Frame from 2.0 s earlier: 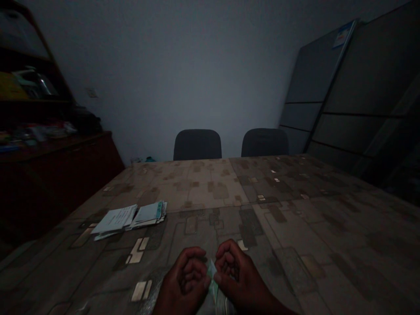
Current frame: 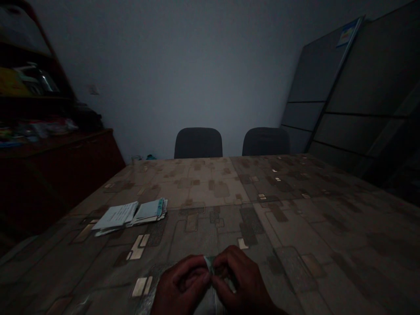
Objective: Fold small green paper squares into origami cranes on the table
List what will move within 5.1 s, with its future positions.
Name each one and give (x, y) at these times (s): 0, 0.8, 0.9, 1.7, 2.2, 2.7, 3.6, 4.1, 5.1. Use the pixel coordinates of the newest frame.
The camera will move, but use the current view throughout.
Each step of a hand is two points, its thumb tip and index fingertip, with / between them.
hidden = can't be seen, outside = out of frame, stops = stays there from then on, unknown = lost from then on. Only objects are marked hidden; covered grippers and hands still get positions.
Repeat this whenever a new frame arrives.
green origami paper: (210, 264) (210, 278) (210, 278) (213, 268) (211, 260) (211, 263) (211, 265) (212, 268) (213, 272)
left hand: (212, 271)/(210, 265) (211, 266)/(209, 257) (212, 266)/(208, 257) (212, 276)/(210, 267) (212, 271)/(207, 278) (213, 267)/(206, 277) (211, 266)/(201, 267) (213, 270)/(204, 271) (212, 273)/(212, 279)
right hand: (216, 276)/(214, 277) (218, 274)/(208, 279) (218, 274)/(208, 279) (217, 271)/(214, 272) (215, 269)/(216, 275) (211, 270)/(220, 269) (214, 279)/(215, 261) (214, 281)/(217, 267) (217, 272)/(217, 274)

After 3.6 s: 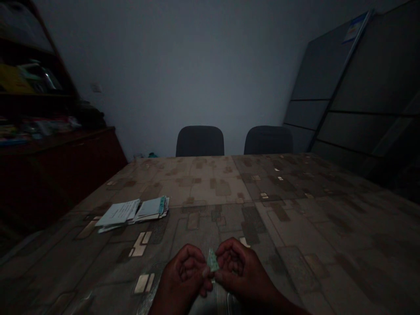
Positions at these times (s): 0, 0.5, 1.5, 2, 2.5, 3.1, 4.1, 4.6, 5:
green origami paper: (213, 263) (214, 266) (214, 270) (215, 276) (216, 275) (212, 271) stops
left hand: (213, 264)/(203, 265) (215, 268)/(205, 269) (214, 271)/(214, 277) (213, 271)/(211, 282) (215, 270)/(211, 274) (211, 264)/(201, 270) (211, 259)/(206, 262) (211, 260)/(210, 261) (213, 263)/(210, 261)
right hand: (216, 277)/(217, 260) (216, 279)/(219, 265) (219, 270)/(219, 272) (219, 272)/(220, 277) (216, 267)/(220, 272) (212, 274)/(218, 261) (216, 269)/(212, 259) (217, 270)/(212, 266) (215, 269)/(215, 261)

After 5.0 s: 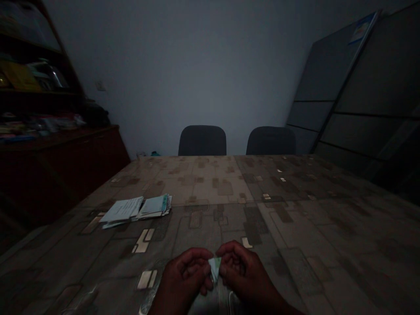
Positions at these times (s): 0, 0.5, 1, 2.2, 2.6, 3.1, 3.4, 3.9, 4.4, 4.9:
left hand: (215, 262)/(212, 260) (214, 263)/(209, 261) (215, 266)/(213, 264) (214, 265)/(210, 269) (215, 264)/(210, 271) (215, 267)/(211, 268) (215, 265)/(212, 264) (214, 274)/(210, 267) stops
right hand: (217, 268)/(217, 260) (217, 269)/(217, 261) (217, 267)/(219, 265) (216, 269)/(216, 267) (217, 271)/(217, 262) (217, 275)/(219, 270) (216, 271)/(220, 269) (219, 275)/(219, 269) (219, 271)/(220, 270) (221, 264)/(221, 266)

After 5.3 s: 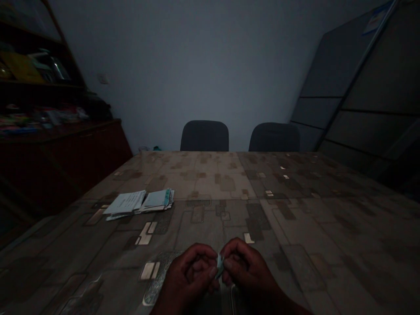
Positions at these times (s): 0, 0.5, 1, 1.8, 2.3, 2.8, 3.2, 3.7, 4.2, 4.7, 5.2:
green origami paper: (220, 266) (220, 265) (220, 267) (221, 267) (216, 271) (216, 272) (216, 273) (217, 274) (217, 276) stops
left hand: (219, 265)/(215, 261) (217, 265)/(216, 261) (220, 270)/(216, 262) (219, 267)/(215, 259) (219, 271)/(215, 266) (213, 267)/(218, 269) (213, 267)/(214, 272) (214, 268)/(215, 268) (214, 273)/(219, 272) (213, 268)/(215, 277) (215, 269)/(215, 277)
right hand: (224, 260)/(223, 262) (225, 262)/(223, 261) (226, 264)/(223, 263) (226, 264)/(223, 264) (219, 273)/(220, 268) (218, 272)/(220, 268) (218, 274)/(221, 270) (222, 274)/(222, 270) (222, 278)/(223, 273) (220, 278)/(221, 272) (220, 281)/(221, 273)

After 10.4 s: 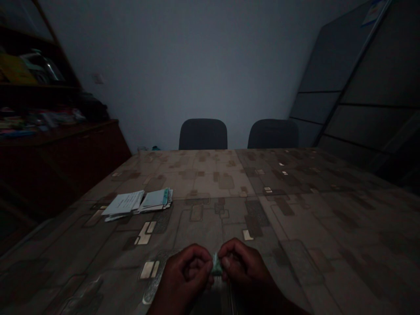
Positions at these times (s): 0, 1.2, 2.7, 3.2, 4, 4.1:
left hand: (216, 260)/(211, 268) (210, 259)/(209, 260) (215, 264)/(213, 269) (217, 266)/(217, 276) (219, 270)/(216, 276) (218, 270)/(215, 278)

